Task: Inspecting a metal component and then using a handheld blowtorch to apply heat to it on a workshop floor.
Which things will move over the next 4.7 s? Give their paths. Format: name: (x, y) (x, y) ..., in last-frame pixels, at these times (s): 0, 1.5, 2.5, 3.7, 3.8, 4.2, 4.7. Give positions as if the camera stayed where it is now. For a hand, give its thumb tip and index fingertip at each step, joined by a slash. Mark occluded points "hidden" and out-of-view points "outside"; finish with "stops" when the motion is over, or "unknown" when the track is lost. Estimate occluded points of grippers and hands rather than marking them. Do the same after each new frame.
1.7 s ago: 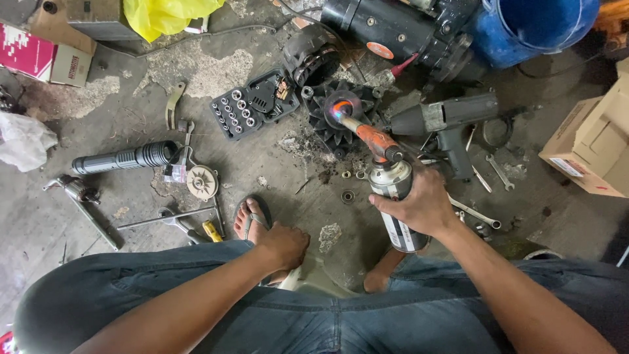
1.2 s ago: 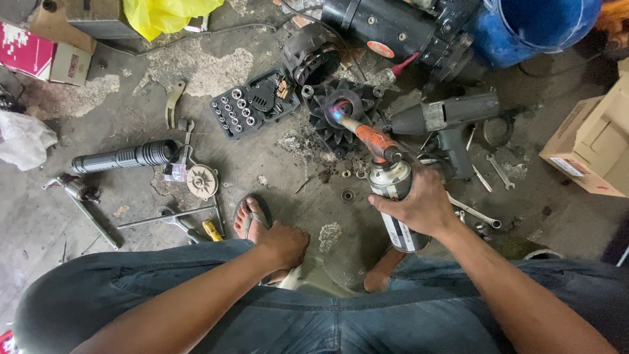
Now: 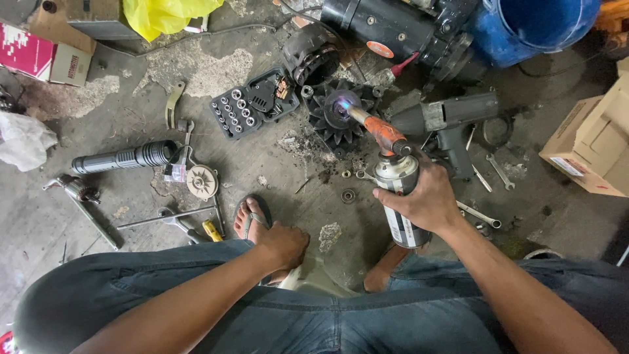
right hand: (372, 196)/(388, 162) (373, 190)/(390, 161) (370, 193)/(389, 164) (367, 195)/(387, 166) (366, 195)/(385, 166) (369, 197)/(386, 170) (365, 201)/(383, 174)

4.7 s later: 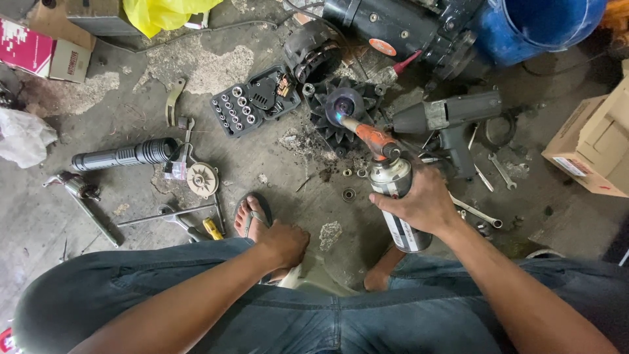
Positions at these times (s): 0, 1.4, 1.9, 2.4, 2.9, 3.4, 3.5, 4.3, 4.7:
right hand: (366, 202)/(384, 175) (371, 192)/(389, 159) (371, 188)/(391, 162) (369, 190)/(391, 166) (369, 195)/(389, 171) (365, 198)/(387, 180) (366, 199)/(387, 180) stops

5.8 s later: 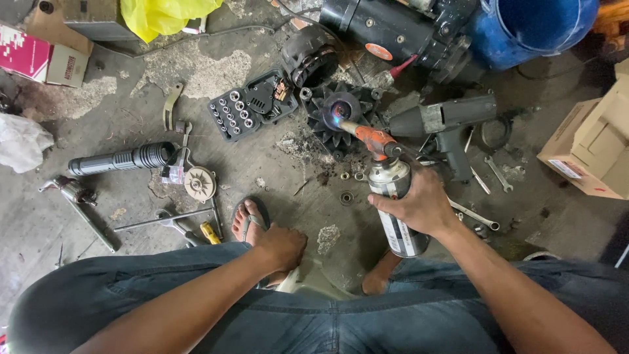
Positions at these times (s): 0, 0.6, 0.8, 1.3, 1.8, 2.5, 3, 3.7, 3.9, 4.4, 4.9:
right hand: (364, 204)/(380, 175) (363, 203)/(380, 174) (362, 202)/(379, 170) (369, 200)/(381, 167) (367, 196)/(383, 167) stops

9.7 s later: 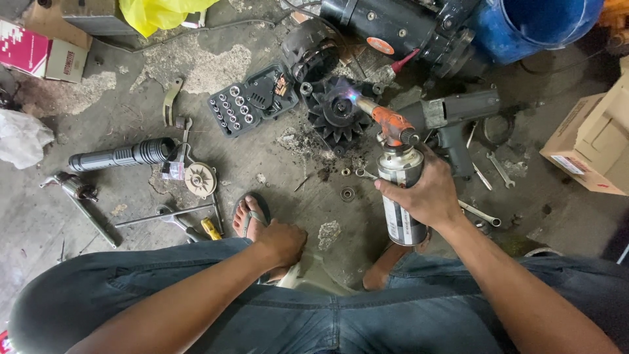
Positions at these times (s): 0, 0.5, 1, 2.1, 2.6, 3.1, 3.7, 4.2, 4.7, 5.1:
right hand: (373, 186)/(388, 156) (372, 186)/(389, 158) (368, 187)/(386, 168) (369, 192)/(386, 168) (368, 194)/(386, 170) (369, 193)/(386, 170) (370, 193)/(386, 164) stops

